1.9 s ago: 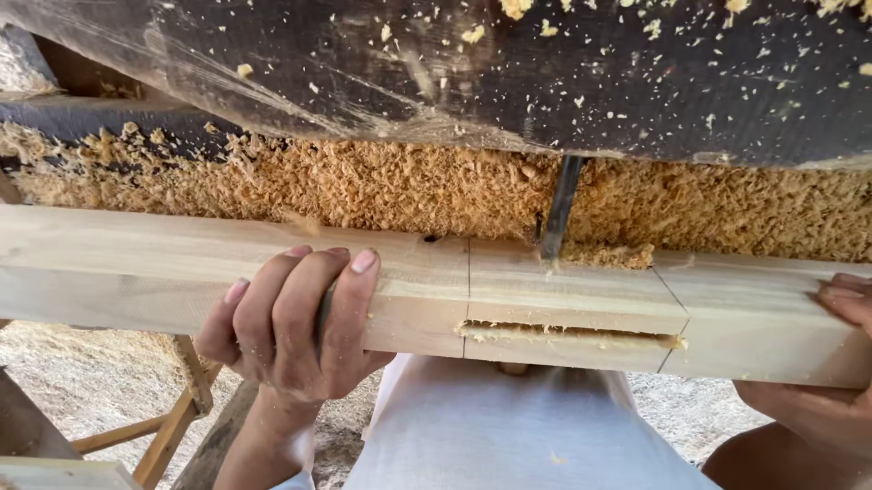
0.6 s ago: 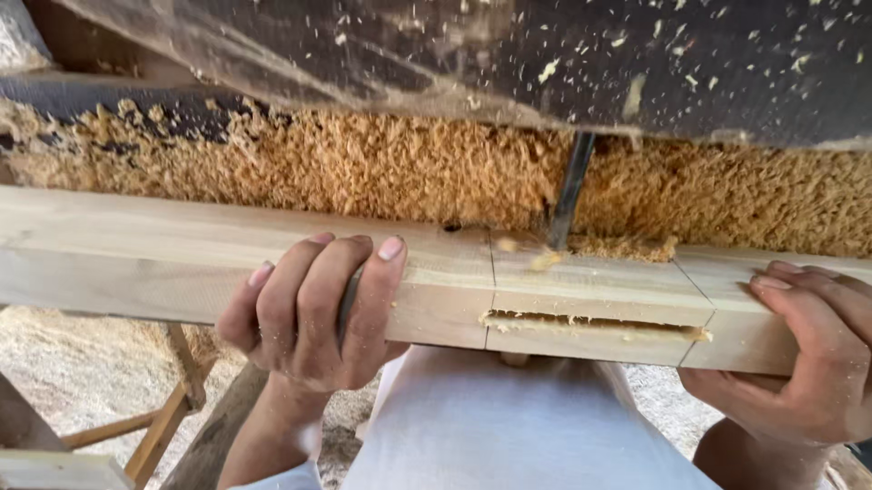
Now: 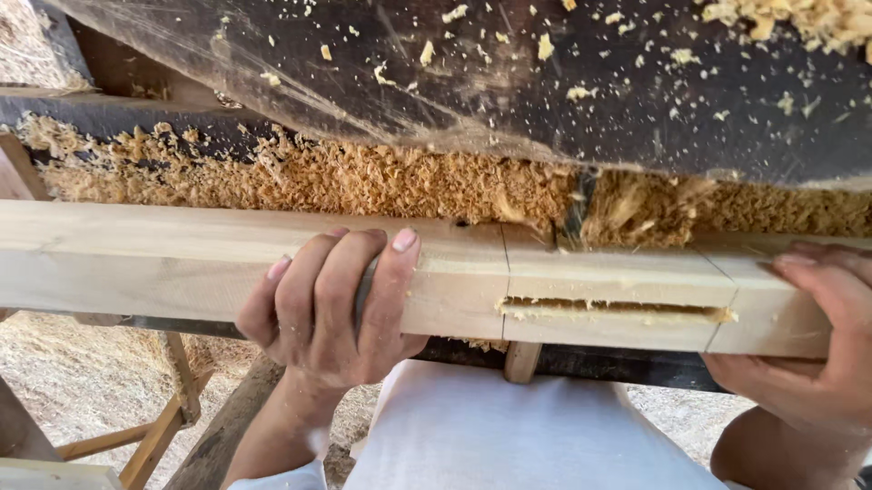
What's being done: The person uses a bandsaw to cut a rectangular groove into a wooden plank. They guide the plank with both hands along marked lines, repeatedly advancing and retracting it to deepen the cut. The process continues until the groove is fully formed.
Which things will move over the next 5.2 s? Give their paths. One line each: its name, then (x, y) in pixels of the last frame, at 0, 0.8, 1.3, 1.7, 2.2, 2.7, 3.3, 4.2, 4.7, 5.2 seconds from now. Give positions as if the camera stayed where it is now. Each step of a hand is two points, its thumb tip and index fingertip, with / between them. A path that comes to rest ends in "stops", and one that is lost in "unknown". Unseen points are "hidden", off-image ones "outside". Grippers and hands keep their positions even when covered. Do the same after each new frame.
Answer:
long pale wooden plank: (450, 282) (454, 304) (451, 293) (450, 312) (456, 298) (452, 302) (460, 304) (463, 314) (475, 309) (475, 283)
left hand: (432, 286)/(401, 238) (416, 278)/(419, 270) (413, 274)/(403, 246) (432, 302)/(423, 271) (419, 280)/(428, 255) (428, 287)/(411, 254) (430, 277)/(435, 264) (434, 293)/(440, 273) (445, 288)/(450, 272) (443, 277)/(438, 247)
right hand: (708, 326)/(789, 263) (721, 389)/(778, 312) (718, 352)/(766, 295) (686, 377)/(757, 329) (722, 388)/(752, 322) (704, 343)/(776, 298) (739, 368)/(733, 318) (705, 367)/(789, 317) (736, 382)/(751, 350) (736, 339)/(781, 289)

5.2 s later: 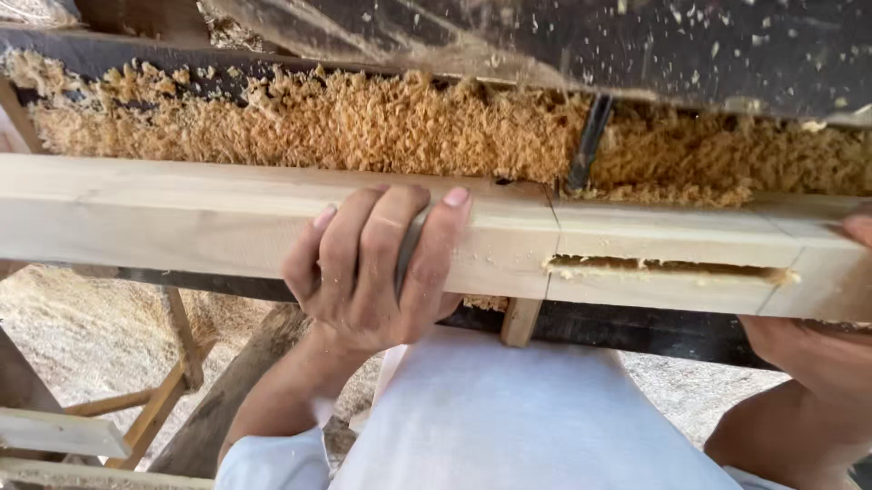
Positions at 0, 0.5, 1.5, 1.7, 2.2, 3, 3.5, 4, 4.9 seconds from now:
long pale wooden plank: (480, 242) (485, 277) (502, 249) (487, 267) (483, 231) (493, 273) (502, 265) (433, 258) (411, 256)
left hand: (448, 229)/(444, 196) (459, 257)/(471, 235) (472, 219)/(472, 202) (463, 244)/(460, 221) (466, 222)/(455, 195) (458, 230)/(465, 191) (473, 234)/(477, 197) (380, 211)/(372, 193) (346, 212)/(322, 197)
right hand: (744, 309)/(797, 258) (718, 356)/(786, 305) (724, 320)/(803, 271) (721, 315)/(819, 278) (709, 306)/(815, 272) (708, 327)/(790, 283) (708, 349)/(776, 299) (657, 325)/(742, 289) (605, 319)/(681, 260)

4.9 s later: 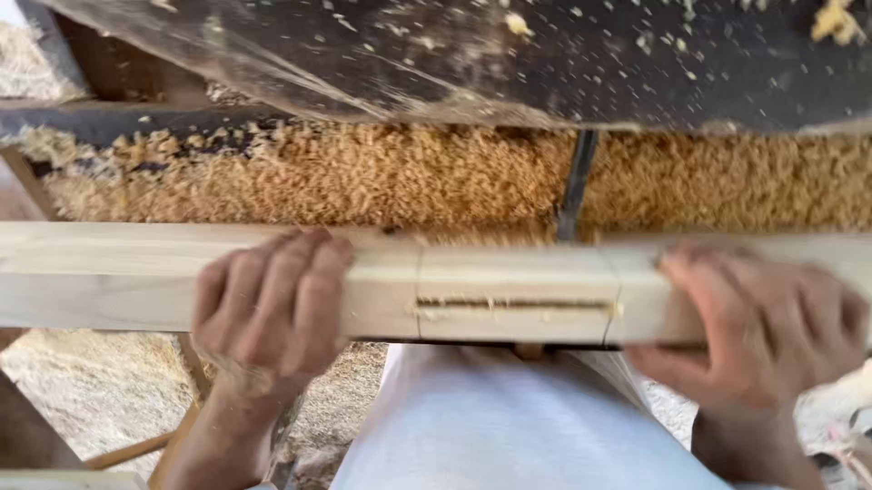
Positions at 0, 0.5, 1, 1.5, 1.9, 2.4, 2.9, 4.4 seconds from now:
long pale wooden plank: (422, 286) (431, 280) (432, 290) (506, 233) (430, 58) (504, 159) (458, 223) (487, 275)
left hand: (356, 251)/(331, 238) (329, 237)/(318, 230) (321, 240)/(323, 236) (337, 245)/(252, 196) (325, 191)/(247, 141) (294, 250)/(222, 200) (384, 245)/(295, 201) (440, 221)/(434, 190)
right hand: (618, 326)/(684, 261) (622, 311)/(682, 254) (624, 307)/(667, 280) (675, 353)/(787, 286) outside (558, 270)/(549, 276) (732, 346)/(737, 318) (709, 301)/(776, 222)

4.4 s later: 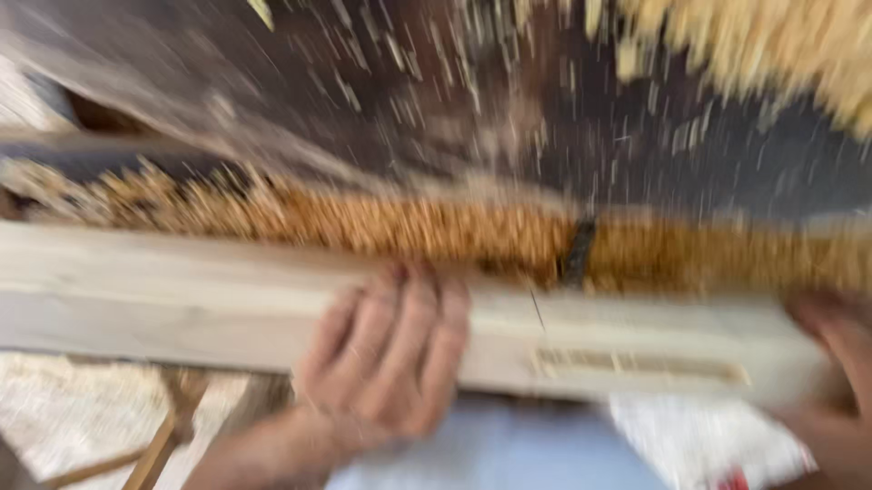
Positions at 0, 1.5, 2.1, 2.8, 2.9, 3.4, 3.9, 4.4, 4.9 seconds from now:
long pale wooden plank: (484, 333) (446, 315) (449, 313) (490, 315) (490, 313) (472, 309) (423, 306) (427, 310) (322, 241)
left hand: (441, 292)/(435, 258) (377, 269)/(377, 251) (316, 292)/(288, 264) (479, 274)/(473, 258) (481, 281)/(481, 261) (435, 274)/(433, 251) (323, 294)/(294, 260) (292, 266)/(293, 260) (510, 287)/(466, 232)
right hand: (704, 358)/(773, 289) (667, 351)/(756, 295) (613, 312)/(681, 279) (685, 357)/(748, 301) (686, 355)/(747, 300) (692, 356)/(760, 299) (584, 335)/(678, 292) (622, 323)/(693, 281) (689, 288)/(744, 233)

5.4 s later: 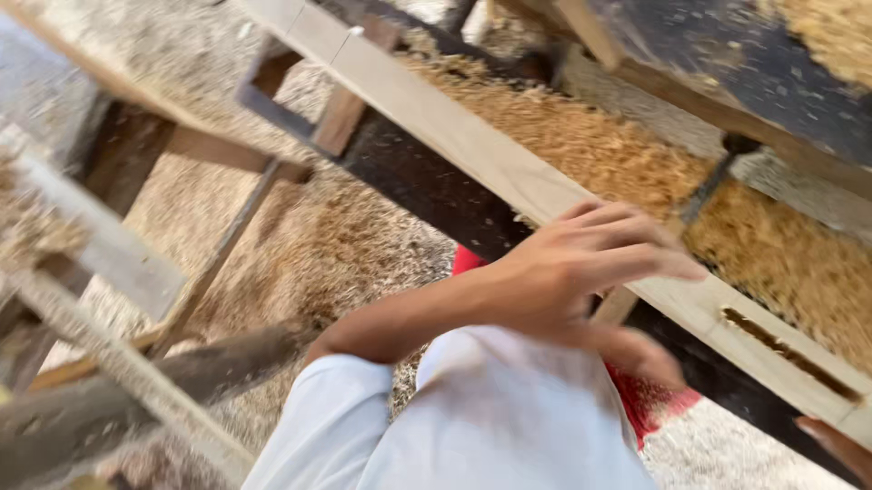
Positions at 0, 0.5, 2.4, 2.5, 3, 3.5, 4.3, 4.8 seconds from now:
long pale wooden plank: (525, 184) (597, 227) (556, 280) (558, 256) (548, 247) (555, 241) (571, 225) (579, 216)
left hand: (638, 386)/(673, 278) outside (468, 245)/(437, 177) (485, 245)/(449, 178) (522, 262)/(506, 175) (542, 227)/(518, 173) (550, 217)/(532, 159) (556, 197)/(538, 150)
right hand: (750, 374)/(800, 345) (744, 391)/outside unknown

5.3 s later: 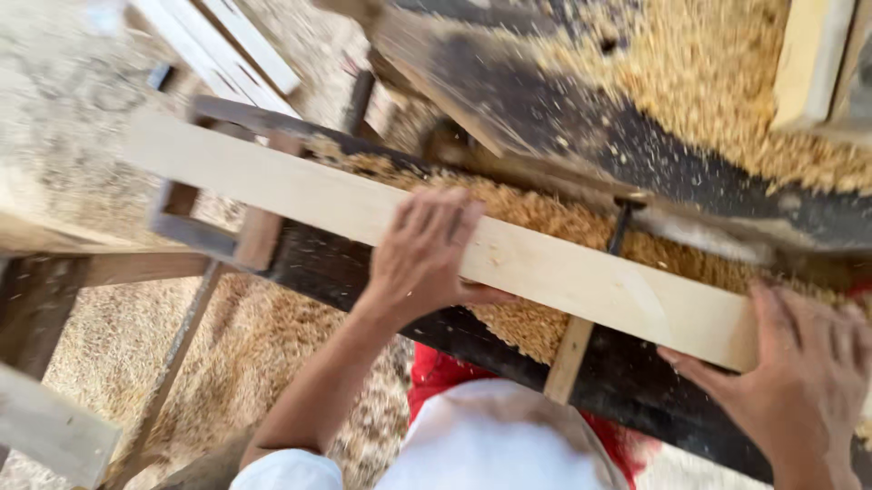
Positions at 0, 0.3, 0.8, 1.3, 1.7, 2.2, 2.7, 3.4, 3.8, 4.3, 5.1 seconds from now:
long pale wooden plank: (497, 256) (521, 260) (501, 318) (514, 326) (518, 316) (513, 293) (509, 325) (519, 308) (520, 294) (513, 319) (518, 307)
left hand: (508, 304)/(474, 202) (530, 317)/(490, 214) (519, 352)/(475, 274) (526, 333)/(481, 271) (524, 324)/(483, 264) (517, 301)/(480, 244) (529, 342)/(485, 278) (533, 313)/(494, 258) (536, 307)/(496, 244) (540, 338)/(496, 276) (543, 315)/(502, 257)
right hand: (668, 353)/(759, 291) (621, 343)/(707, 278) (620, 395)/(692, 349) (644, 414)/(713, 383) (643, 404)/(713, 371) (639, 371)/(712, 331) (641, 412)/(714, 367) (643, 401)/(721, 357) (639, 375)/(722, 338) (646, 404)/(723, 363) (654, 398)/(735, 349)

